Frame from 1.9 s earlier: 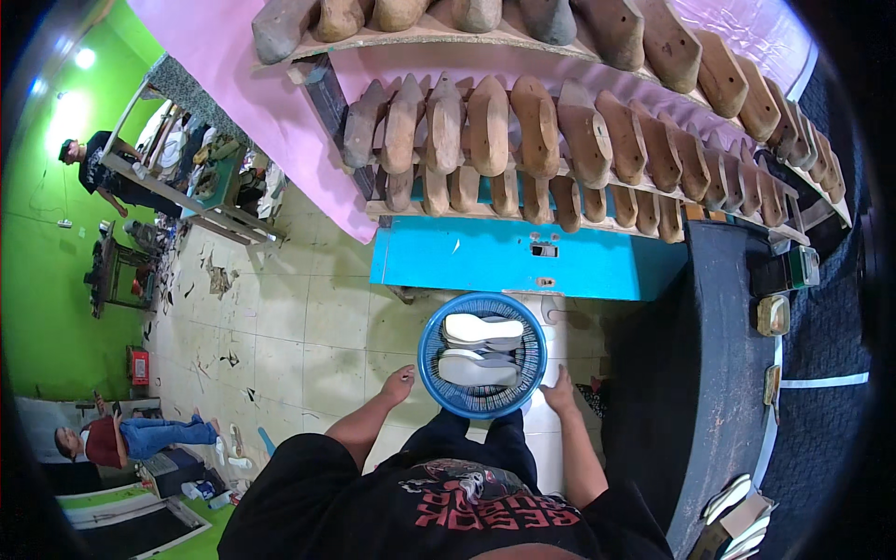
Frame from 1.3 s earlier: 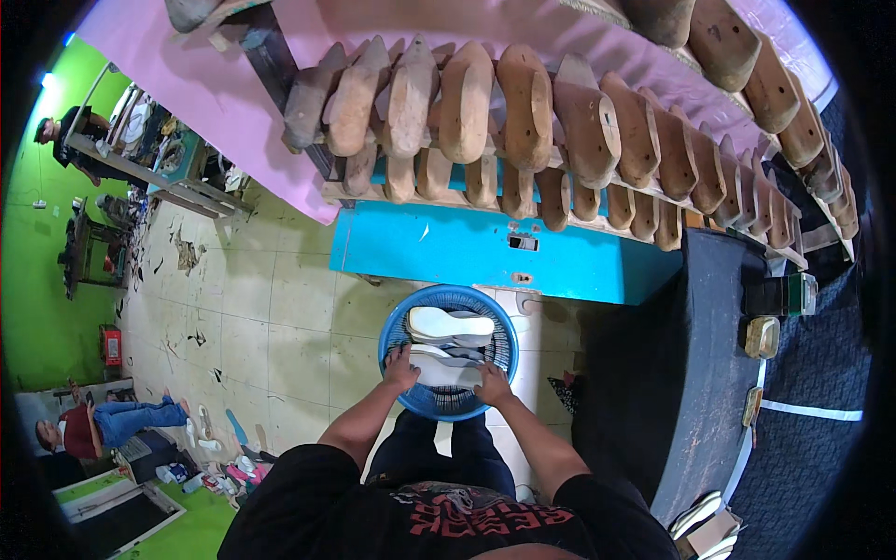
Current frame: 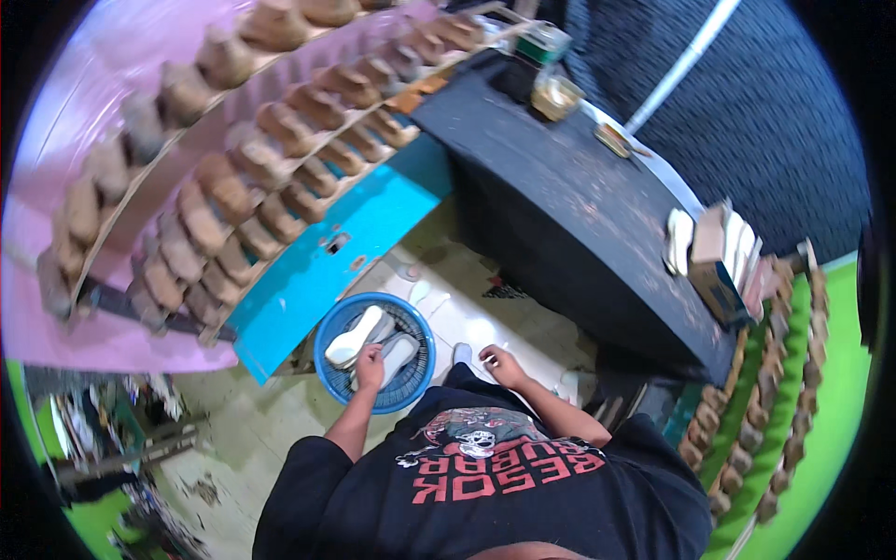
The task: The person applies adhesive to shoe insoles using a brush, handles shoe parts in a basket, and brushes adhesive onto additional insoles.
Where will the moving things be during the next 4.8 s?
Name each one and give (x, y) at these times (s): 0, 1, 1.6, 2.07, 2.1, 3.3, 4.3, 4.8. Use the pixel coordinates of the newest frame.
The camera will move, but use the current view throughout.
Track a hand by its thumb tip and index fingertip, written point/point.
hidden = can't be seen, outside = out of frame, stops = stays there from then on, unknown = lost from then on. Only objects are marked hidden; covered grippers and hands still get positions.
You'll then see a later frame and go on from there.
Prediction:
white insole with brown underside: (682, 241) (682, 241) (682, 241) (682, 241) (682, 241) (682, 233) (610, 197) (596, 190)
left hand: (380, 353)/(383, 347) (557, 246)/(561, 247) (628, 219)/(631, 220) (639, 221)/(644, 221) (640, 223)/(645, 223) (658, 237)/(659, 235) (616, 189)/(611, 179) (602, 183)/(596, 175)
right hand: (488, 363)/(483, 356) (662, 297)/(662, 295) (706, 266)/(725, 258) (710, 259)/(728, 257) (711, 259)/(728, 256) (670, 253)/(677, 242) (627, 157)/(629, 155) (614, 125)/(615, 127)

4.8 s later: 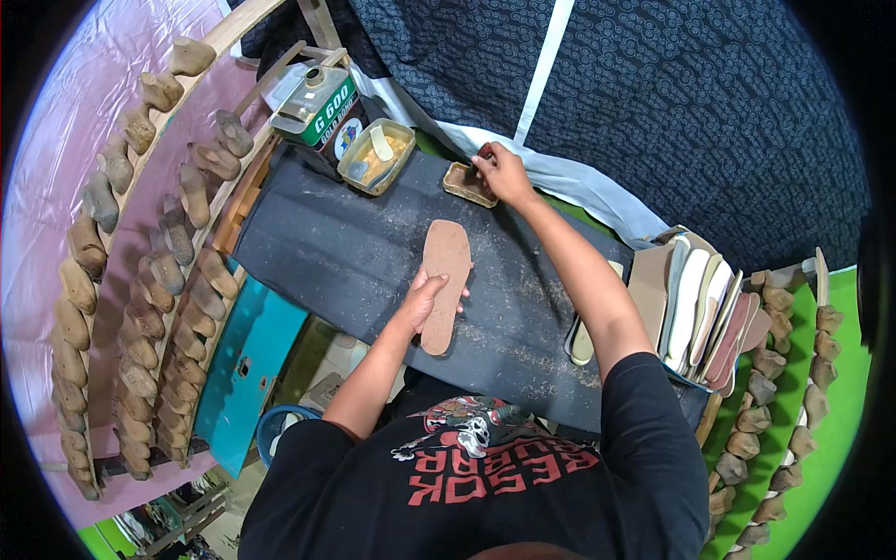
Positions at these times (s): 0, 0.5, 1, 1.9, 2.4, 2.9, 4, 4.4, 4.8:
white insole with brown underside: (444, 286) (445, 278) (444, 272) (455, 262) (455, 257) (453, 260) (471, 268) (467, 270) (447, 271)
glue brush with red handle: (480, 168) (485, 178) (492, 168) (507, 167) (480, 255) (477, 244) (495, 198) (483, 232) (449, 256)
left hand: (447, 277)/(450, 255) (432, 258)/(461, 246) (421, 249)/(459, 242) (436, 235)/(473, 234) (432, 229)/(467, 227) (434, 232)/(470, 231) (452, 238)/(488, 243) (450, 240)/(486, 246) (425, 245)/(459, 246)
right hand: (474, 160)/(481, 158) (477, 171)/(486, 169) (488, 159)/(499, 161) (507, 155)/(515, 153) (476, 256)/(486, 246) (473, 250)/(480, 238) (490, 203)/(498, 191) (478, 236)/(483, 224) (449, 265)/(451, 249)

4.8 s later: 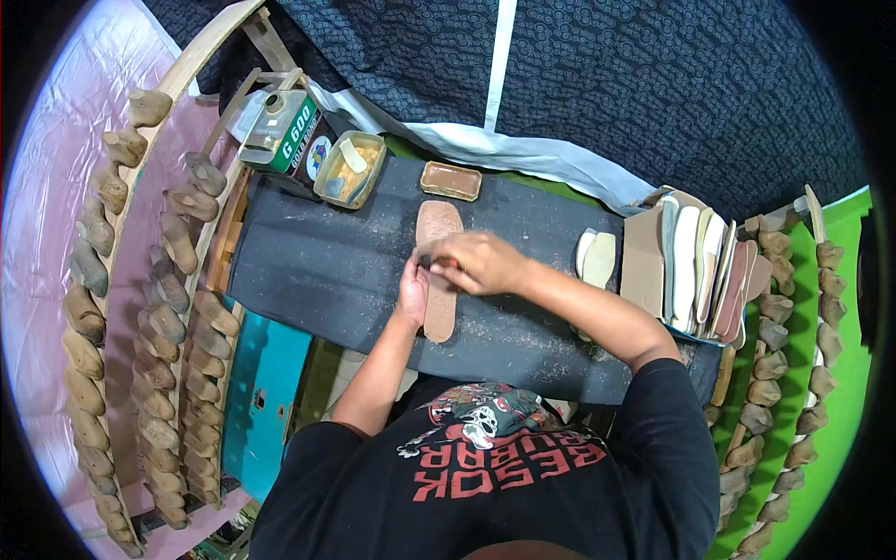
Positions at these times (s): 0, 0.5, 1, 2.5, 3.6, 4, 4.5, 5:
white insole with brown underside: (440, 272) (425, 270) (432, 265) (435, 264) (425, 210) (428, 185) (440, 186) (449, 190)
glue brush with red handle: (437, 260) (471, 162) (474, 167) (433, 248) (471, 158) (451, 226) (457, 182) (457, 186)
left hand: (413, 250)/(447, 245) (401, 251)/(434, 243) (406, 243)/(441, 234) (413, 242)/(442, 234) (401, 198)/(435, 189) (404, 172)/(438, 159) (412, 169)/(452, 156) (425, 176)/(461, 165)
right hand: (440, 268)/(438, 252) (472, 161)/(473, 156) (478, 166)/(478, 163) (439, 253)/(436, 241) (484, 158)/(482, 151) (459, 236)/(456, 220) (470, 190)/(465, 176) (465, 188)/(469, 183)

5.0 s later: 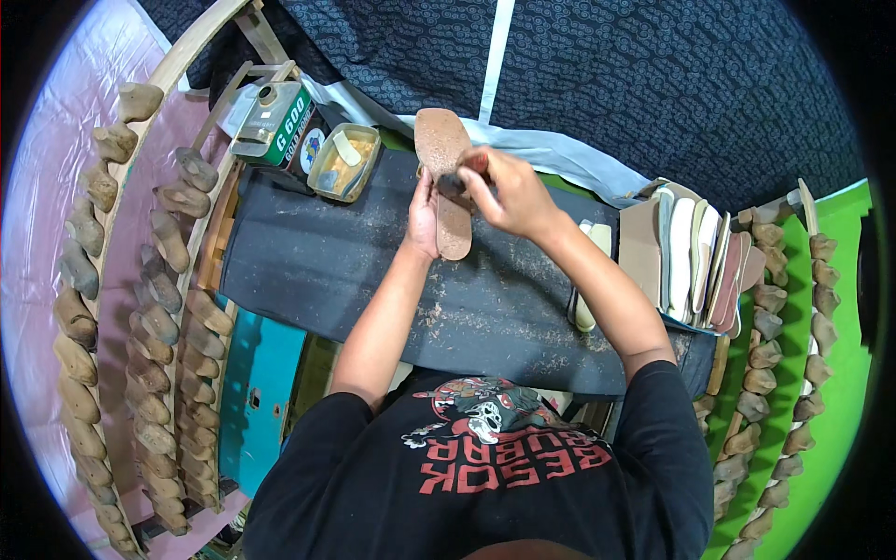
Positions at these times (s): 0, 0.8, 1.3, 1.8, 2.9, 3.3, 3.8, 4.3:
white insole with brown underside: (447, 182) (438, 183) (444, 192) (420, 210) (416, 217) (454, 195) (470, 214) (442, 256)
glue brush with red handle: (461, 176) (456, 224) (470, 202) (500, 184) (482, 172) stops
left hand: (422, 167)/(458, 156) (414, 169)/(449, 152) (420, 179)/(455, 163) (395, 198)/(428, 183) (398, 211)/(424, 197) (435, 193)/(446, 173) (455, 210)/(460, 191) (389, 281)/(386, 262)
right hand: (466, 179)/(470, 174) (459, 229)/(464, 219) (472, 203)/(475, 195) (508, 179)/(509, 175) (494, 192)/(487, 192) (479, 247)/(460, 233) (482, 277)/(463, 254) (469, 313)/(455, 285)

